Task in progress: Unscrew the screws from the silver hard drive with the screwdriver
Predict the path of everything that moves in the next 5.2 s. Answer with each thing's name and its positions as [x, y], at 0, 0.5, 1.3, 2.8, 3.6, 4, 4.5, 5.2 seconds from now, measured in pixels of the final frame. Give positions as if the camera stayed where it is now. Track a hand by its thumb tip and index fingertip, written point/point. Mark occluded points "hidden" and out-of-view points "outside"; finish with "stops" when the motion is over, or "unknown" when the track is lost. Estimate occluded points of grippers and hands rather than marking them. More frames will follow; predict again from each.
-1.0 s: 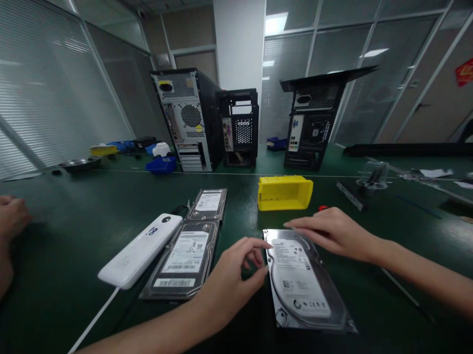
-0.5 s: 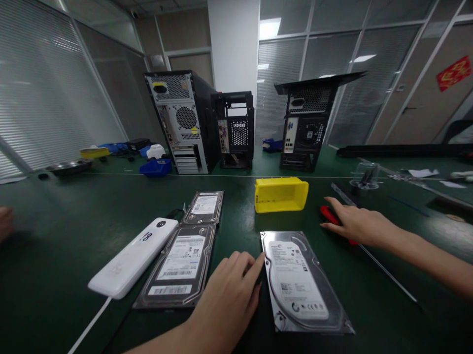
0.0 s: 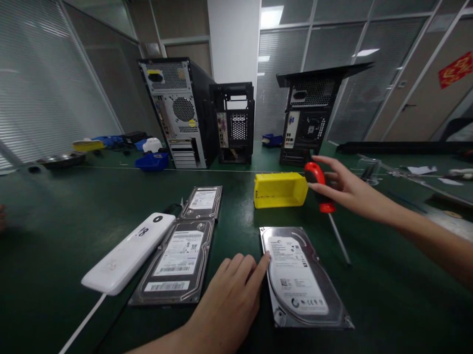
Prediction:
red and black screwdriver: [325, 204] [303, 181] [289, 197] [290, 196] [283, 196] [286, 196] [285, 197] [288, 196]
right hand: [314, 188]/[313, 164] [308, 163]/[329, 118] [289, 187]/[311, 139] [287, 185]/[298, 153] [296, 147]/[271, 160] [286, 151]/[271, 170] [283, 153]/[268, 170] [291, 149]/[267, 166]

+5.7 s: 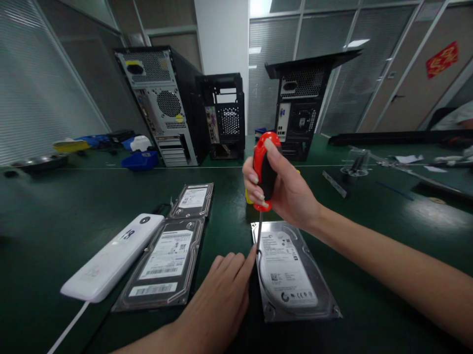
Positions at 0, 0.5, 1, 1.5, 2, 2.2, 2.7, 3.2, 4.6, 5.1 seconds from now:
red and black screwdriver: [264, 189] [254, 192] [252, 192] [265, 195] [259, 196] [259, 199] [255, 197] [255, 192] [270, 192] [270, 193]
right hand: [269, 139]/[257, 165] [267, 145]/[227, 146] [255, 159]/[242, 138] [252, 176]/[252, 131] [248, 170]/[241, 156] [240, 172]/[239, 160] [225, 179]/[239, 154] [237, 162]/[237, 150] [262, 149]/[252, 143] [248, 166]/[256, 150]

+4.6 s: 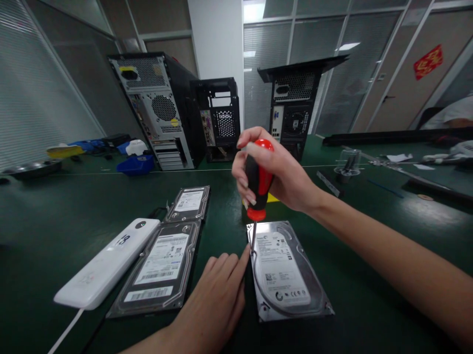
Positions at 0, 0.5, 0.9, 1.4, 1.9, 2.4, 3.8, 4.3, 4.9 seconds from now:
red and black screwdriver: [259, 195] [259, 195] [247, 197] [254, 193] [260, 191] [256, 190] [261, 194] stops
left hand: [237, 287]/[253, 253] [237, 286]/[253, 251] [238, 287]/[254, 252] [247, 320]/[253, 241] [271, 342]/[254, 240] [273, 342]/[256, 245] [275, 342]/[257, 246] unknown
right hand: [250, 154]/[242, 148] [236, 171]/[245, 154] [242, 161]/[220, 159] [247, 154]/[238, 152] [249, 158]/[248, 147] [237, 166]/[246, 147] [252, 145]/[249, 146] [237, 158]/[244, 151] [237, 161]/[243, 153]

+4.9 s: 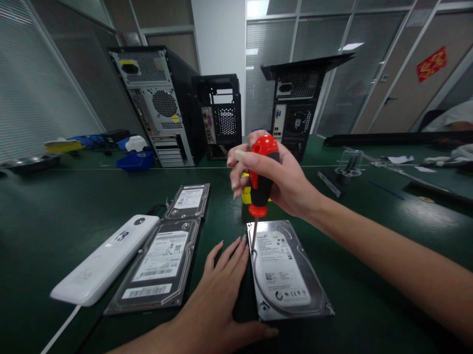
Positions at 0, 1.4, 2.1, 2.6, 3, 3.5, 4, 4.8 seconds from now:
right hand: [241, 157]/[247, 150] [259, 137]/[233, 145] [243, 160]/[243, 149] [242, 163]/[246, 141] [268, 144]/[254, 136] [275, 139]/[261, 132] [273, 142]/[259, 135] [256, 152]/[253, 144]

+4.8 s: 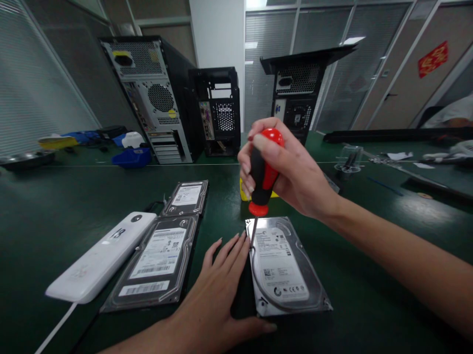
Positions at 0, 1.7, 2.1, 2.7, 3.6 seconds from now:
red and black screwdriver: [262, 189] [270, 179] [360, 145] [339, 232] [310, 202]
left hand: [273, 335]/[255, 239] [272, 337]/[257, 242] [273, 334]/[257, 241] [270, 335]/[254, 241] [267, 320]/[254, 243]
right hand: [255, 146]/[252, 138] [285, 121]/[276, 115] [363, 89]/[366, 89] [306, 214]/[300, 201] [271, 199]/[269, 197]

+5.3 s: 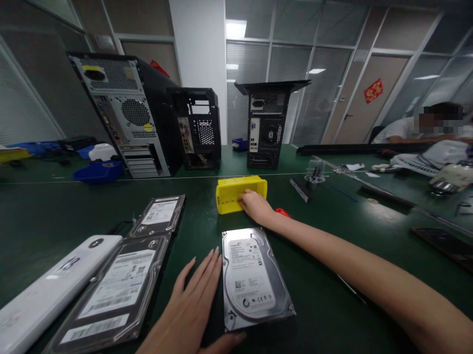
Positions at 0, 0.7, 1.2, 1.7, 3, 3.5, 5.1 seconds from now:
left hand: [231, 331]/[227, 260] [226, 323]/[227, 264] [235, 329]/[228, 259] [256, 332]/[230, 260] [261, 317]/[241, 248] [259, 318]/[235, 246] [257, 324]/[235, 246]

